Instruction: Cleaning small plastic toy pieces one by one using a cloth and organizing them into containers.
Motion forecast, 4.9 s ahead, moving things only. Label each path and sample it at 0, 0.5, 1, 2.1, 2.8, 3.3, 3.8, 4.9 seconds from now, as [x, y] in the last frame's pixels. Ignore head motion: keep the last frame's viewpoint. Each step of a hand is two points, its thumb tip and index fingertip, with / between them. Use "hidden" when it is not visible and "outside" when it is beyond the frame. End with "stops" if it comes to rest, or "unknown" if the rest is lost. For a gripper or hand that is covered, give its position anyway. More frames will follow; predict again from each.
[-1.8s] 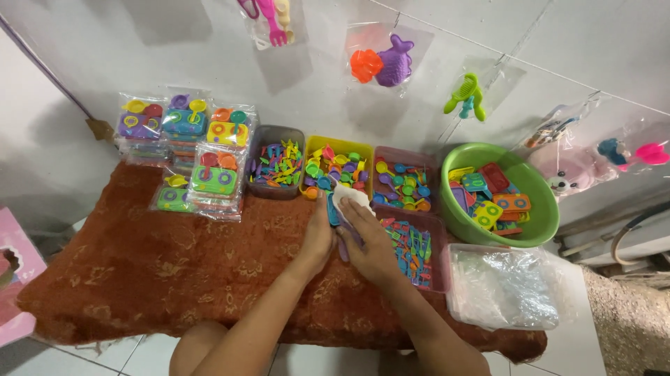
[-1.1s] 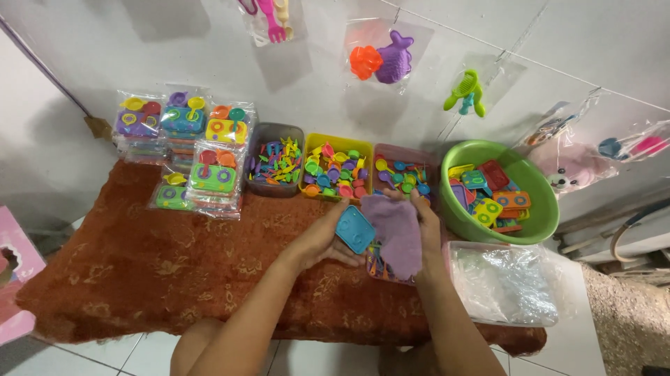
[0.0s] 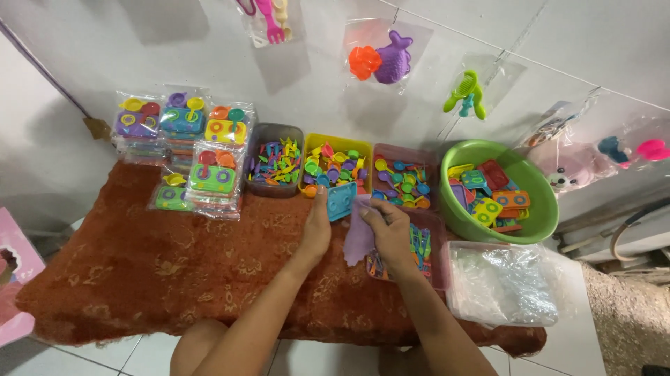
blue plastic toy stove: [341, 202] [348, 208] [351, 208] [351, 210] stops
purple and white cloth: [359, 233] [357, 222] [353, 244] [352, 227] [359, 216] [366, 220] [365, 227] [370, 231]
left hand: [325, 183]/[328, 183] [339, 184]/[341, 194] [341, 201]/[355, 205] [344, 193]/[355, 193] [344, 194]/[358, 201] [338, 200]/[354, 198] [339, 200]/[363, 192] [338, 198]/[362, 191]
right hand: [363, 213]/[364, 205] [356, 220]/[350, 216] [350, 228]/[346, 224] [349, 222]/[345, 218] [362, 217]/[352, 217] [367, 213]/[356, 212] [368, 214]/[357, 213] [371, 214]/[366, 208]

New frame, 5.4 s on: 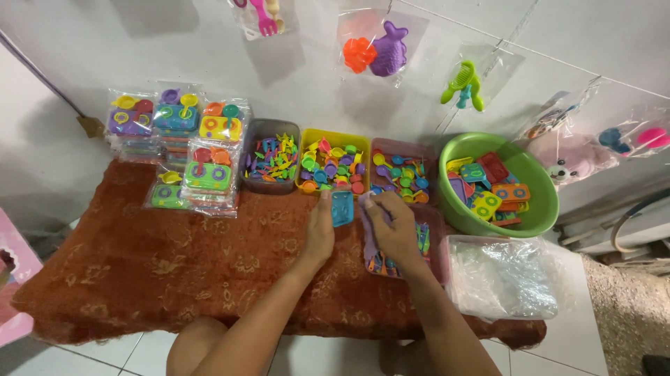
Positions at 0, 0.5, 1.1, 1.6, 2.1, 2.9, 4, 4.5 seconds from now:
purple and white cloth: [370, 228] [355, 219] [347, 221] [343, 233] [340, 234] [346, 231] [334, 247] [340, 242]
left hand: [325, 194]/[349, 188] [324, 192]/[338, 196] [331, 181]/[345, 209] [329, 181]/[340, 210] [320, 195]/[347, 181] [313, 186]/[342, 174] [313, 187]/[345, 179] [322, 196]/[346, 177]
right hand: [370, 204]/[364, 205] [363, 209]/[364, 213] [354, 225]/[346, 225] [352, 222]/[346, 224] [346, 222]/[348, 217] [364, 212]/[360, 209] [341, 231]/[331, 219] [340, 219]/[346, 220]

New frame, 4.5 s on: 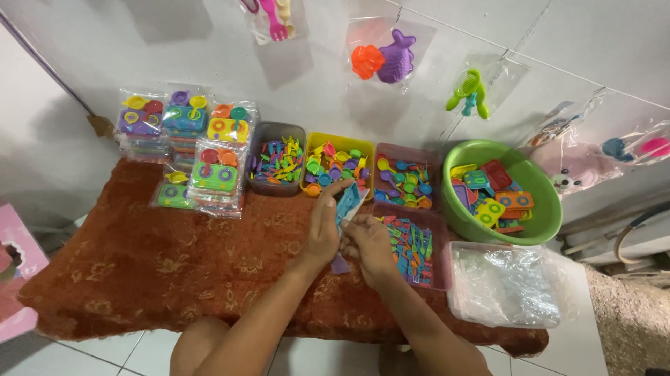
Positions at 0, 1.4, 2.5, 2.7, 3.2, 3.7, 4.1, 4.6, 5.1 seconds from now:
blue plastic toy stove: [348, 203] [340, 196] [340, 201] [334, 203] [331, 199] [332, 201] [329, 202] [328, 201] [334, 203]
purple and white cloth: [343, 244] [337, 246] [346, 247] [342, 246] [335, 238] [337, 239] [349, 221] [354, 238] [348, 229]
left hand: [327, 198]/[351, 180] [332, 188]/[340, 172] [323, 186]/[345, 174] [332, 181]/[345, 167] [328, 181]/[339, 168] [319, 184]/[334, 171] [307, 180]/[329, 173] [310, 180]/[335, 176] [317, 189]/[338, 182]
right hand: [344, 222]/[349, 223] [342, 230]/[342, 219] [349, 234]/[349, 222] [348, 235]/[347, 222] [333, 240]/[326, 224] [331, 240]/[327, 227] [349, 231]/[342, 223] [358, 225]/[353, 213] [343, 228]/[341, 220]

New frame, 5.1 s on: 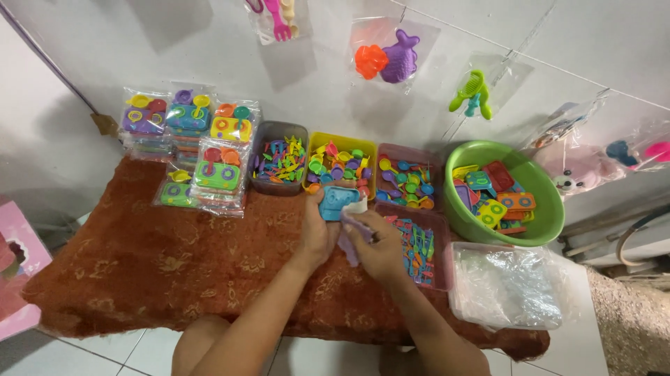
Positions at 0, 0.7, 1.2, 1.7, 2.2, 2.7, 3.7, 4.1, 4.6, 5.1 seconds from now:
blue plastic toy stove: [338, 203] [344, 205] [330, 207] [329, 205] [337, 218] [328, 214] stops
purple and white cloth: [352, 229] [349, 228] [347, 240] [331, 250] [351, 224] [347, 244] [339, 226] [339, 237] [341, 251] [340, 246]
left hand: [321, 188]/[342, 181] [325, 191]/[354, 187] [317, 200]/[327, 192] [321, 206]/[331, 195] [332, 211]/[344, 199] [317, 205]/[331, 192] [317, 207]/[332, 194] [317, 207]/[334, 194] [322, 208]/[338, 193] [318, 208]/[334, 187]
right hand: [346, 227]/[345, 219] [338, 230]/[338, 217] [363, 217]/[358, 214] [332, 243]/[326, 235] [351, 226]/[347, 213] [353, 224]/[346, 217] [332, 235]/[325, 225] [341, 232]/[336, 220] [340, 233]/[333, 227] [344, 234]/[336, 231]

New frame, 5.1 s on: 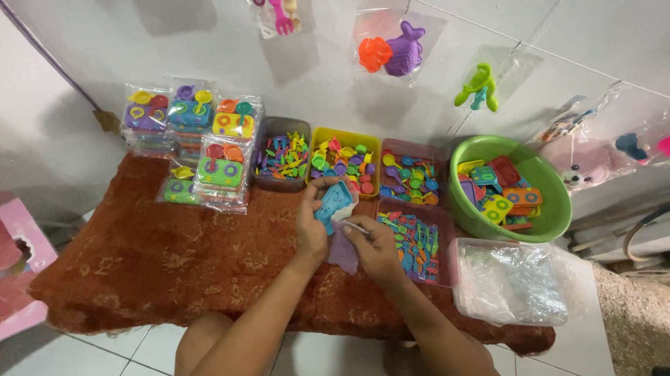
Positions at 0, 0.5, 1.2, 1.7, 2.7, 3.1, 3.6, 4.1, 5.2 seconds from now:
purple and white cloth: [343, 241] [344, 236] [345, 236] [342, 229] [348, 233] [349, 217] [344, 221] [336, 248] [343, 250]
left hand: [322, 203]/[337, 182] [329, 207]/[331, 163] [325, 181]/[344, 183] [314, 189]/[326, 180] [317, 184]/[338, 176] [325, 194]/[347, 177] [331, 198]/[352, 182] [330, 196]/[353, 180] [339, 179]/[349, 162]
right hand: [347, 229]/[339, 226] [347, 242]/[337, 221] [336, 242]/[334, 226] [336, 243]/[328, 229] [356, 213]/[351, 207] [345, 224]/[339, 207] [341, 235]/[330, 221] [339, 233]/[331, 228] [349, 220]/[349, 216]

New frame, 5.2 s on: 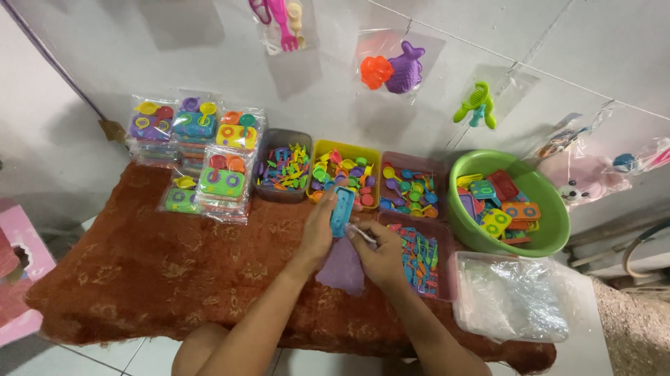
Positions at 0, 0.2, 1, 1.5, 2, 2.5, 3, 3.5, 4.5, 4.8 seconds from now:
blue plastic toy stove: [341, 212] [342, 209] [338, 212] [331, 204] [342, 206] [345, 212] [343, 216] [345, 226] [339, 226] [345, 229]
purple and white cloth: [343, 264] [340, 258] [340, 249] [358, 240] [373, 209] [374, 198] [360, 210] [356, 211] [348, 214] [347, 222]
left hand: [341, 194]/[350, 177] [338, 201]/[347, 180] [328, 204]/[342, 186] [324, 187]/[317, 181] [347, 209]/[334, 199] [356, 221]/[355, 221] [354, 224]/[354, 220] [353, 231]/[350, 227] [355, 224]/[357, 221] [359, 243]/[358, 235]
right hand: [350, 234]/[349, 231] [336, 244]/[331, 232] [336, 252]/[327, 243] [381, 220]/[375, 225] [374, 220]/[364, 212] [364, 225]/[371, 220] [361, 229]/[361, 201] [361, 234]/[354, 208] [357, 239]/[343, 215] [352, 246]/[346, 213]

